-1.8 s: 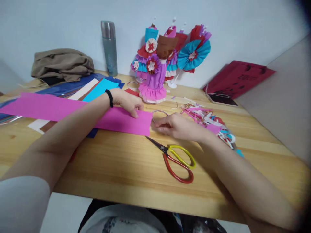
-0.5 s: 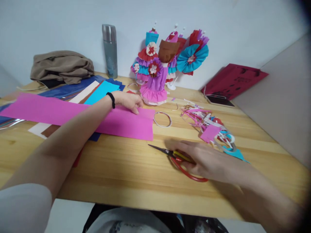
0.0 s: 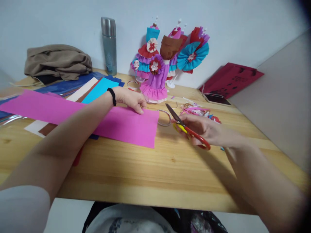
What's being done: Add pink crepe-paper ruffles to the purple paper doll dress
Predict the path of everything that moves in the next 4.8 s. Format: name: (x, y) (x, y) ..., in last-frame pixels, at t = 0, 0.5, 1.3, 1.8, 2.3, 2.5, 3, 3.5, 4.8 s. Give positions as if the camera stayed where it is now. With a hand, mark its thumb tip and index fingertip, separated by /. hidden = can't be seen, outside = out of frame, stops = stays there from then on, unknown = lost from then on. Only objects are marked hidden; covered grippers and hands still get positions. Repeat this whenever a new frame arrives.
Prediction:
red and yellow scissors: (187, 129) (186, 129) (178, 126) (177, 125) (177, 124) (175, 124) (174, 125) (168, 124) (164, 124)
left hand: (142, 115)/(137, 113) (142, 112)/(138, 110) stops
right hand: (185, 143)/(170, 123) (178, 139)/(174, 126) (170, 135)/(168, 125) (168, 135)/(169, 126) (168, 134)/(171, 128) (167, 131)/(171, 128) (165, 133)/(165, 126) (159, 132)/(162, 127) (155, 132)/(151, 126)

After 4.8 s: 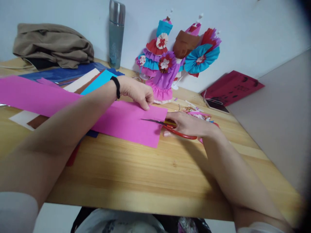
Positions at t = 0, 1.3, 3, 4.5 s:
large pink crepe-paper sheet: (80, 107) (74, 106) (76, 107) (111, 126)
red and yellow scissors: (169, 126) (166, 121) hidden (238, 118)
left hand: (146, 110)/(142, 110) (137, 111)/(133, 110) (135, 109)/(133, 106) (153, 120)/(154, 117)
right hand: (159, 135)/(154, 127) (157, 129)/(159, 126) unknown

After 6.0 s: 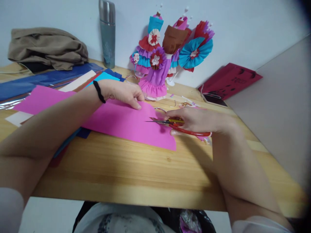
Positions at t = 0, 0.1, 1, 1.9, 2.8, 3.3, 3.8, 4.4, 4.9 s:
red and yellow scissors: hidden (172, 125) (165, 122) (164, 122) (164, 121) (161, 120) (155, 120) (154, 120) (152, 120)

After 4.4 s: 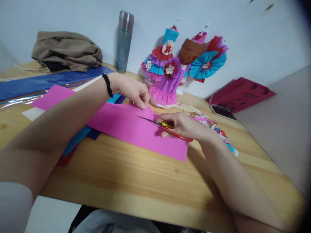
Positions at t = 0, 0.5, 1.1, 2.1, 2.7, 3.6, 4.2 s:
large pink crepe-paper sheet: (111, 120) (111, 120) (110, 120) (109, 120) (108, 120) (105, 118) (104, 121)
red and yellow scissors: (166, 127) (163, 128) (161, 128) (157, 128) (157, 127) (153, 125) (144, 124)
left hand: (148, 113)/(137, 110) (148, 112)/(140, 110) (149, 114)/(139, 109) (149, 112)/(139, 108) (138, 112)/(124, 104) (134, 111)/(120, 100) (121, 108)/(118, 103)
right hand: (156, 136)/(162, 131) (150, 137)/(158, 130) (149, 136)/(156, 130) (143, 133)/(152, 129) (143, 130)/(153, 127) (138, 129)/(148, 125) (129, 128)/(137, 119)

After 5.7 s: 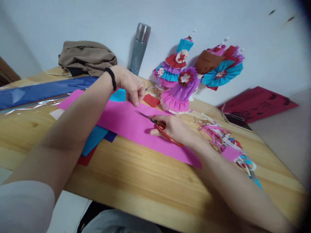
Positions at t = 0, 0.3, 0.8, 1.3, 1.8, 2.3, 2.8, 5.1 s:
large pink crepe-paper sheet: (124, 123) (124, 123) (123, 120) (122, 122) (123, 124) (123, 124) (124, 127) (86, 100)
red and yellow scissors: (160, 126) (158, 127) (158, 126) (154, 122) (149, 124) (156, 123) (209, 116) (184, 132)
left hand: (138, 110)/(134, 105) (136, 108)/(132, 105) (136, 108)/(130, 104) (134, 102)/(131, 104) (142, 79)/(134, 90) (153, 85)/(142, 93) (138, 124)/(139, 121) (126, 77)/(116, 74)
right hand: (144, 130)/(149, 125) (144, 130)/(145, 119) (143, 130)/(149, 127) (138, 123)/(149, 124) (133, 127)/(141, 122) (139, 127)/(148, 123) (204, 111)/(198, 111) (186, 134)/(184, 132)

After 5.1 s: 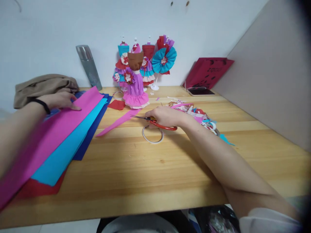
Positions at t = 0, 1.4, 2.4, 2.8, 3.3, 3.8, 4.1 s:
red and yellow scissors: (155, 122) (127, 126) stops
narrow pink crepe-paper strip: (118, 122) (161, 87) (149, 95) (158, 102) (153, 101) (179, 86) (180, 80)
left hand: (83, 98)/(75, 98) (159, 90)/(155, 94) (153, 97)/(146, 100) (154, 101)/(150, 101) (146, 97)/(143, 101) (155, 124)/(152, 127) (157, 138)/(157, 141)
right hand: (149, 126)/(149, 124) (139, 122)/(131, 109) (176, 89)/(172, 97) (156, 96)/(155, 99) (153, 98)/(153, 100) (177, 82)/(180, 86) (179, 77)/(179, 83)

